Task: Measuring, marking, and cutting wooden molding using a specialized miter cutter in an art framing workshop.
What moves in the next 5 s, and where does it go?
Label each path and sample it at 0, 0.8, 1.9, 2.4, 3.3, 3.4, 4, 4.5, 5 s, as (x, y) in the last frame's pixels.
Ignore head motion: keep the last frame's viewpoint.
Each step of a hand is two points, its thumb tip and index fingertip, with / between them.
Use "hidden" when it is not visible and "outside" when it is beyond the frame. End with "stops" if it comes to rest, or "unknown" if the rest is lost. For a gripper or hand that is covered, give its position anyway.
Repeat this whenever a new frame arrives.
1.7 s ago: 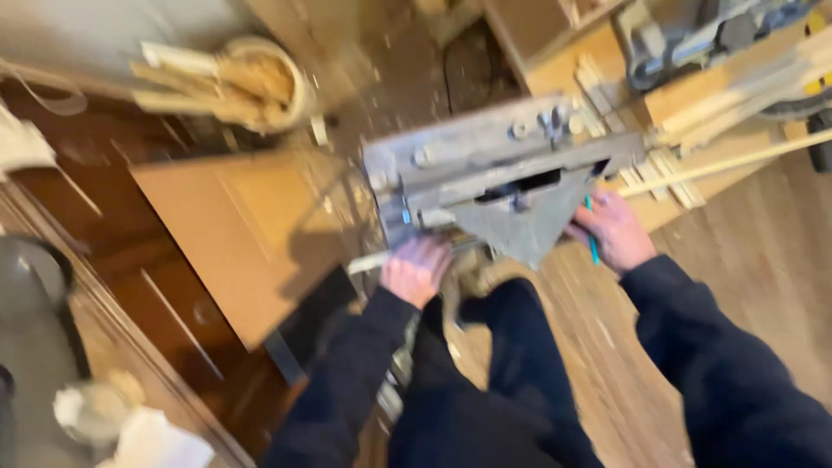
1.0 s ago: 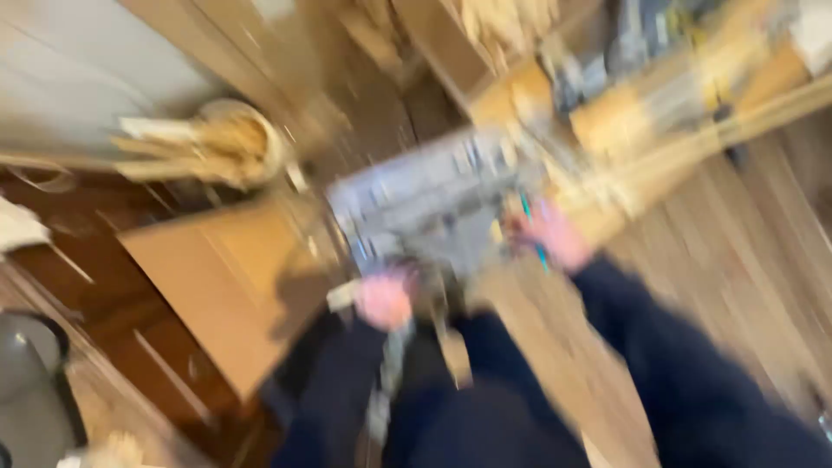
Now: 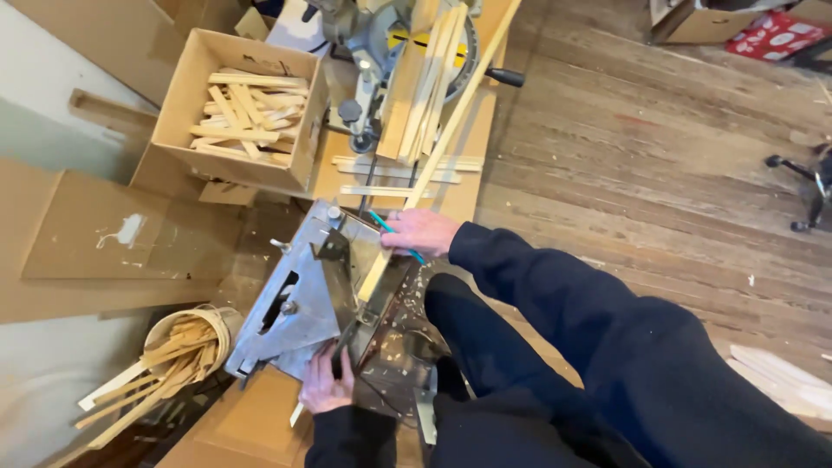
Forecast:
teal pencil: (397, 238) (469, 162) (399, 228) (406, 226) (399, 224) (405, 224) (401, 225) (407, 221) (403, 227)
long wooden molding strip: (445, 140) (472, 108) (470, 135) stops
right hand: (394, 251)/(393, 242) (449, 178)/(447, 169) (376, 217)/(385, 228) (386, 212)/(399, 225) (378, 213)/(385, 219) (383, 212)/(389, 223) (379, 213)/(382, 220) (392, 212)/(393, 209) (383, 215)/(385, 224)

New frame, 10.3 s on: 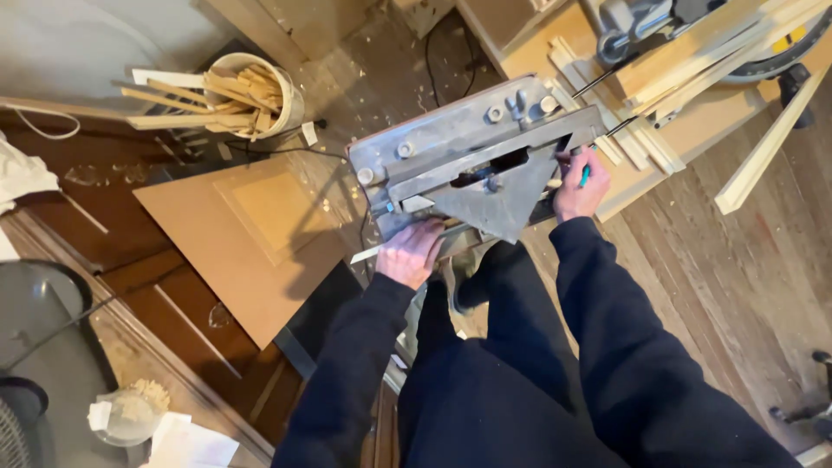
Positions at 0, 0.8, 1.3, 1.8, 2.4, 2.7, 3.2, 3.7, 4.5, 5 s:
right hand: (582, 149)/(564, 156) (583, 149)/(579, 159) (573, 153)/(569, 147) (578, 153)/(574, 151) (580, 144)/(564, 152) (583, 148)/(573, 155) (579, 153)/(576, 162) (583, 155)/(574, 159) (584, 149)/(574, 157) (589, 151)/(583, 159)

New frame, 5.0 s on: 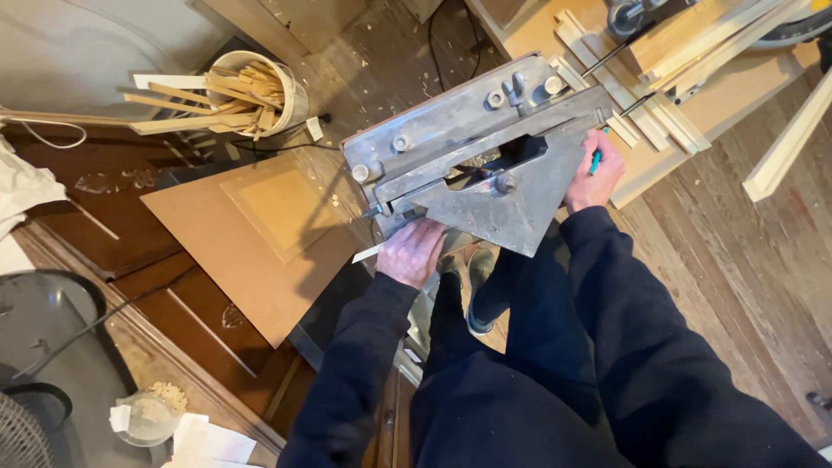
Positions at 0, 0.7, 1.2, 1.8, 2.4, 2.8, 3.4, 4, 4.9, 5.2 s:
teal pencil: (597, 157) (590, 177) (589, 156) (590, 157) (588, 157) (593, 153) (588, 154) (594, 155) hidden hidden
short mitered molding piece: (402, 241) (404, 250) (402, 240) (404, 241) (402, 242) (405, 240) (393, 255) (395, 316) (392, 225) (391, 237)
left hand: (441, 236)/(440, 222) (444, 242)/(447, 227) (438, 239)/(435, 233) (441, 236)/(440, 228) (440, 236)/(439, 225) (443, 236)/(444, 222) (434, 245)/(430, 225) (430, 305)/(444, 289) (429, 225)/(431, 208) (424, 229)/(430, 211)
right hand: (593, 134)/(587, 142) (584, 152)/(577, 154) (582, 130)/(567, 139) (584, 131)/(567, 142) (579, 133)/(564, 143) (582, 132)/(568, 134) (580, 132)/(566, 137) (586, 134)/(572, 139) (601, 150)/(580, 143) (574, 140)/(570, 140)

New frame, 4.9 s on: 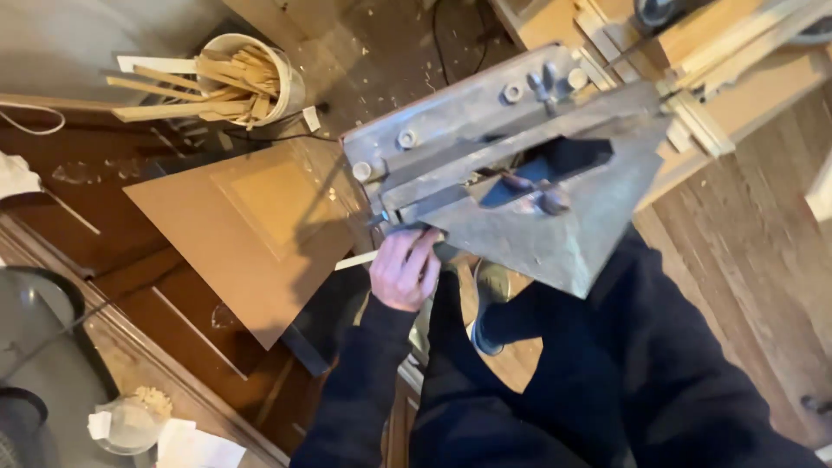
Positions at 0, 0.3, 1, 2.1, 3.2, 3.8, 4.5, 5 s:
short mitered molding piece: (391, 254) (390, 265) (395, 275) (394, 266) (398, 268) (394, 270) (404, 273) (392, 294)
left hand: (431, 253)/(434, 236) (426, 257)/(432, 238) (442, 262)/(443, 241) (436, 265)/(438, 254) (438, 263)/(440, 255) (434, 263)/(440, 254) (450, 267)/(448, 252) (415, 308)/(433, 287)
right hand: (617, 167)/(594, 158) (588, 157)/(584, 157) (591, 157)/(579, 170) (592, 152)/(584, 169) (590, 155)/(578, 167) (589, 159)/(580, 173) (596, 159)/(579, 161) (593, 151)/(578, 155)

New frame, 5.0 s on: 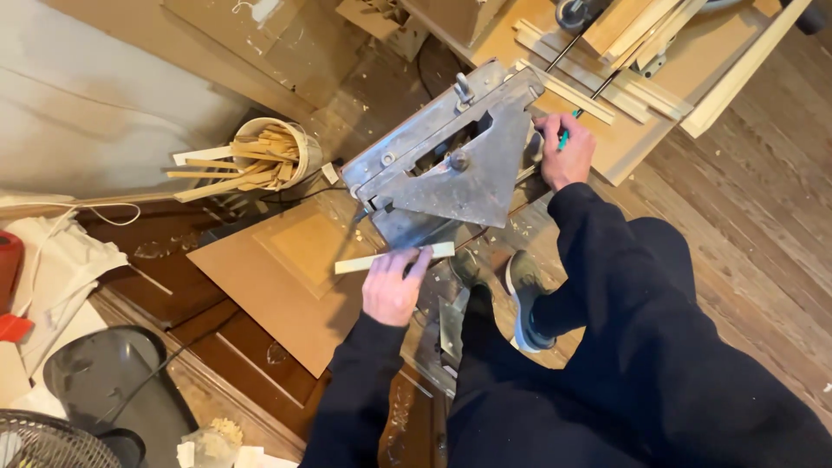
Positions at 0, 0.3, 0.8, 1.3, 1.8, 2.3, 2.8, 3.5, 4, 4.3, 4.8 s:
teal pencil: (567, 134) (564, 142) (585, 103) (669, 200) (790, 346) (711, 182) (673, 154) (780, 237) outside outside outside
short mitered molding piece: (394, 259) (402, 294) (436, 341) (494, 363) (593, 246) (601, 120) (641, 117) (563, 184) (750, 204) outside hidden
short mitered molding piece: (567, 94) (567, 94) (546, 85) (624, 184) (617, 295) (562, 177) (568, 140) (577, 201) (724, 203) outside (812, 189)
left hand: (416, 270)/(427, 247) (425, 306)/(437, 281) (446, 352)/(434, 320) (490, 347)/(480, 312) (610, 262)/(586, 187) (614, 166)/(564, 57) (642, 171)/(632, 78) (543, 207)/(546, 116) (770, 231)/(772, 179) outside outside
right hand: (551, 114)/(543, 122) (541, 126)/(547, 130) (558, 113)/(570, 87) (637, 202)/(643, 189) (714, 353)/(684, 342) (603, 221)/(602, 148) (586, 197)/(584, 136) (629, 269)/(663, 211) (780, 270)/(791, 229) outside outside

